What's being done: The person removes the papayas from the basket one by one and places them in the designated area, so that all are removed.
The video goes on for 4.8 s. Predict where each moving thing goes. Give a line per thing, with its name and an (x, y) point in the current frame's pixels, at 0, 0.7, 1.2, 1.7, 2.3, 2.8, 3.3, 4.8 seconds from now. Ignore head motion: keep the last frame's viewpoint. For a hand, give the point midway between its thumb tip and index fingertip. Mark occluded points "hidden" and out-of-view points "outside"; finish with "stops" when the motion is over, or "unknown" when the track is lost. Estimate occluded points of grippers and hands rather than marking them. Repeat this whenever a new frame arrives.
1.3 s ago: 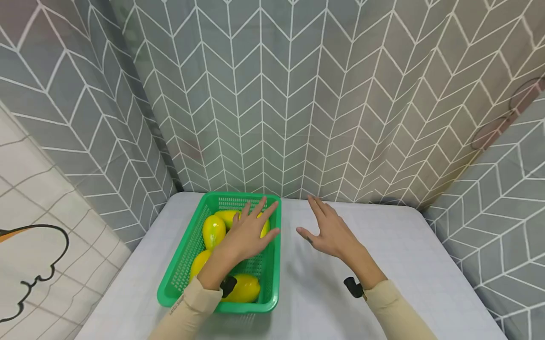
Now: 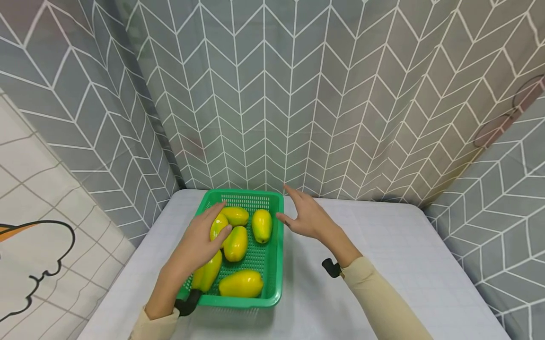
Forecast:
left hand: (224, 215) (191, 221) (179, 238) (176, 242) (179, 249) stops
right hand: (278, 201) (267, 195) (260, 194) (252, 193) (248, 195) (248, 198) (251, 200) (249, 217)

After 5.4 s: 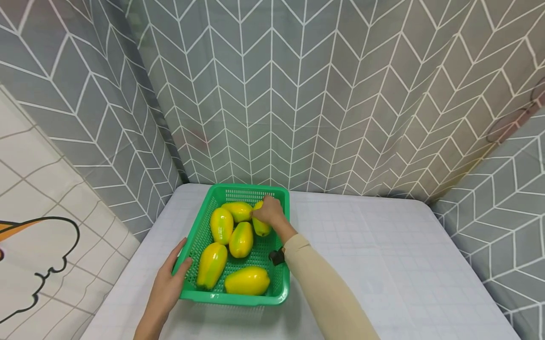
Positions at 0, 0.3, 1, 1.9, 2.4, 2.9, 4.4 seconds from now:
yellow-green papaya: (261, 219) (262, 213) (270, 202) (300, 198) (309, 204) (318, 212) (323, 229)
left hand: (184, 248) (178, 252) (172, 265) (174, 264) (177, 262) (179, 254) (179, 252)
right hand: (255, 207) (257, 200) (264, 189) (294, 185) (305, 191) (314, 200) (320, 217)

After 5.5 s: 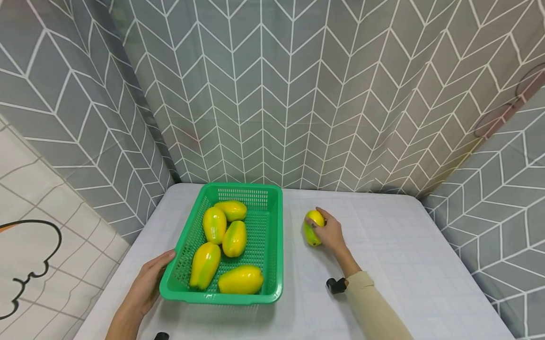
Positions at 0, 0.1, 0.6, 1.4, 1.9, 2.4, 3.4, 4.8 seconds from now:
right hand: (312, 215) (312, 214) (313, 214) (320, 199) (314, 185) (302, 171) (266, 166) (241, 182)

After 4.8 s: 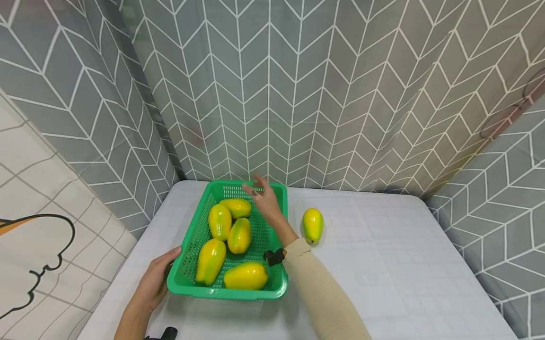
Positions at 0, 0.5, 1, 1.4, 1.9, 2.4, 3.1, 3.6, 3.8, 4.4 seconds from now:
yellow-green papaya: (239, 235) (239, 235) (239, 235) (239, 235) (239, 235) (243, 236) (244, 237) (244, 232) (245, 229) (251, 219)
right hand: (247, 180) (244, 186) (240, 197) (238, 208) (235, 220) (234, 225) (234, 226) (235, 221) (235, 218) (243, 205)

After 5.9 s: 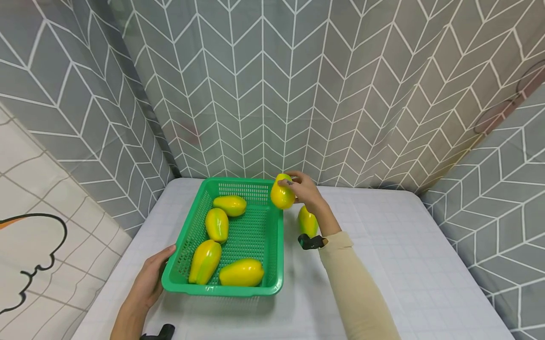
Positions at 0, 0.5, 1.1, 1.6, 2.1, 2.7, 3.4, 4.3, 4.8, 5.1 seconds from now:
yellow-green papaya: (283, 192) (299, 192) (313, 197) (322, 202) (327, 207) (329, 215) (331, 221) stops
right hand: (281, 178) (298, 179) (313, 185) (321, 189) (326, 194) (328, 204) (330, 210) (331, 208) (335, 196) (332, 192)

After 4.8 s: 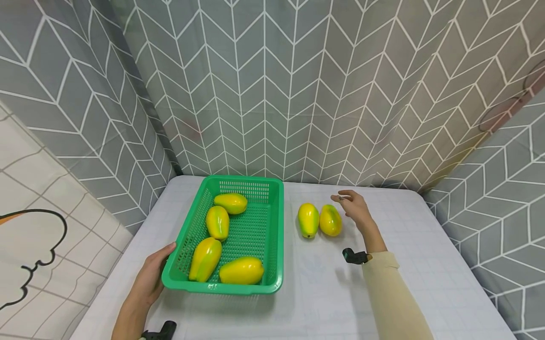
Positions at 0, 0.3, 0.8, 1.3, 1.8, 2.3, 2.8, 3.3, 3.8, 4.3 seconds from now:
right hand: (336, 194) (334, 190) (324, 182) (298, 178) (277, 176) (260, 178) (245, 183) (238, 188) (234, 190) (235, 193)

